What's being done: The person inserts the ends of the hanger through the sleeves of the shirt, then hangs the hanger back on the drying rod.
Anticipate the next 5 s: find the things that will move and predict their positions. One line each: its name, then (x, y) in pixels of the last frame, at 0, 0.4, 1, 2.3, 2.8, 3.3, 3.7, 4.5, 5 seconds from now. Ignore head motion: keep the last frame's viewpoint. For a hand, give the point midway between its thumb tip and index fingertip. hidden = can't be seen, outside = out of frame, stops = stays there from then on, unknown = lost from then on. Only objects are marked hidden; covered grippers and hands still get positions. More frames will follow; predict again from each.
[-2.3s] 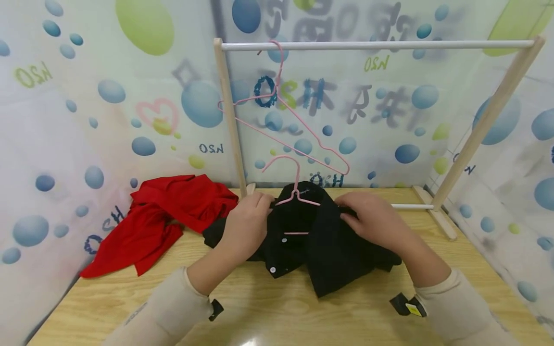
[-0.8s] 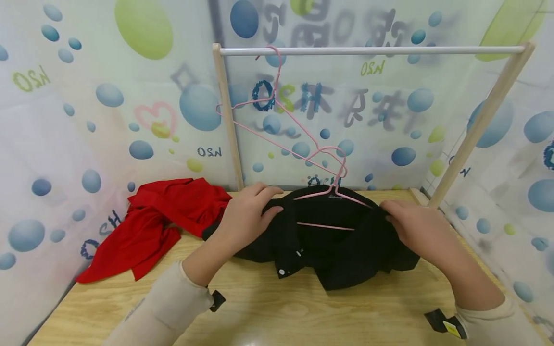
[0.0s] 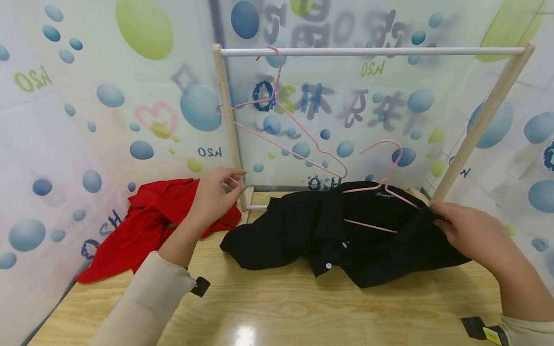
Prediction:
black button-up shirt: (351, 235) (368, 232) (384, 218) hidden hidden hidden (421, 183) stops
pink wire hanger: (383, 190) (404, 184) (423, 164) hidden hidden hidden (440, 102) stops
left hand: (240, 180) (225, 165) (227, 152) (231, 150) (231, 150) (231, 150) (230, 153) (226, 170) (222, 187)
right hand: (431, 224) (451, 224) (471, 201) unknown

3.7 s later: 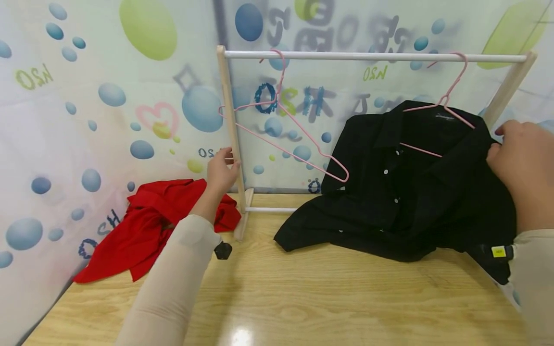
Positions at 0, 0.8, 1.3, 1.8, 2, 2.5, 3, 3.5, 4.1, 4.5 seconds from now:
left hand: (232, 154) (227, 172) (223, 188) (216, 203) (209, 208) (187, 218) (163, 225) (136, 233) (148, 241) (153, 249)
right hand: (497, 140) (426, 181) (379, 202) (347, 218) (335, 223) (301, 231) (263, 235) (232, 233) (211, 221) (206, 245)

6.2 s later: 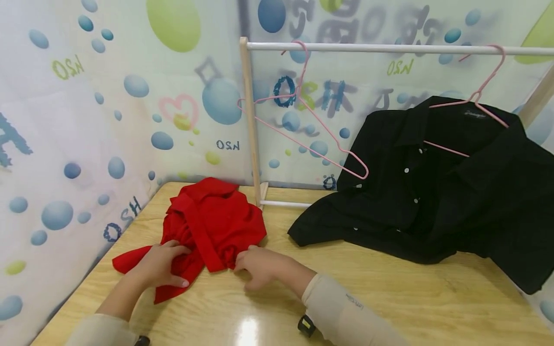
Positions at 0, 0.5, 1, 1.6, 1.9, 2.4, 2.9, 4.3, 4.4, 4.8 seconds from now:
red shirt: (204, 230) (223, 235) (226, 238) (214, 246) (219, 242) (223, 245) (238, 238) (303, 228) stops
left hand: (185, 270) (197, 282) (197, 280) (187, 233) (198, 240) (199, 246) (206, 230) (274, 218) (276, 219) (275, 227)
right hand: (236, 281) (256, 289) (266, 283) (251, 247) (250, 258) (264, 259) (282, 251) (355, 218) (356, 220) (356, 231)

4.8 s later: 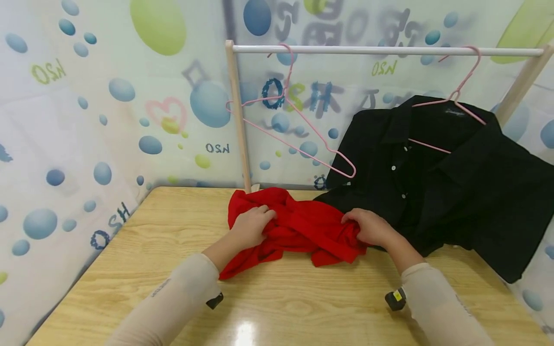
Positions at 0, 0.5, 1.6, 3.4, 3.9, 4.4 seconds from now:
red shirt: (293, 229) (290, 235) (286, 235) (300, 229) (302, 238) (310, 228)
left hand: (266, 228) (265, 228) (263, 204) (263, 193) (268, 192) (270, 191)
right hand: (346, 229) (354, 240) (334, 231) (300, 250) (277, 289) (250, 229)

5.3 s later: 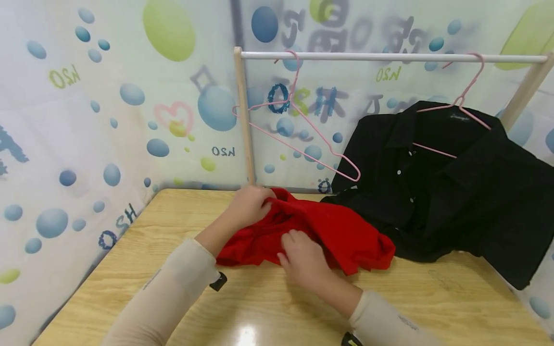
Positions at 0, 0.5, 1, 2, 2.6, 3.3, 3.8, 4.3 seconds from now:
red shirt: (308, 230) (298, 233) (295, 232) (316, 197) (308, 221) (310, 214) (307, 211) (306, 232)
left hand: (268, 201) (260, 222) (260, 237) (267, 194) (269, 211) (241, 164) (216, 166) (214, 203)
right hand: (279, 251) (366, 242) (353, 238) (375, 204) (373, 219) (399, 204) (405, 188) (376, 215)

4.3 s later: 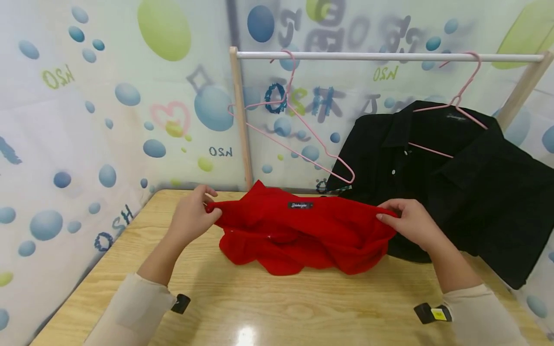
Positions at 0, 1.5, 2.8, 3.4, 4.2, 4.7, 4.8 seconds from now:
pink wire hanger: (290, 123) (290, 123) (290, 124) (294, 119) (325, 148) (344, 162) (347, 167)
left hand: (211, 205) (233, 234) (240, 211) (241, 209) (241, 203) (241, 199) (241, 198)
right hand: (374, 215) (350, 163) (312, 138) (322, 138) (356, 172) (376, 187) (381, 192)

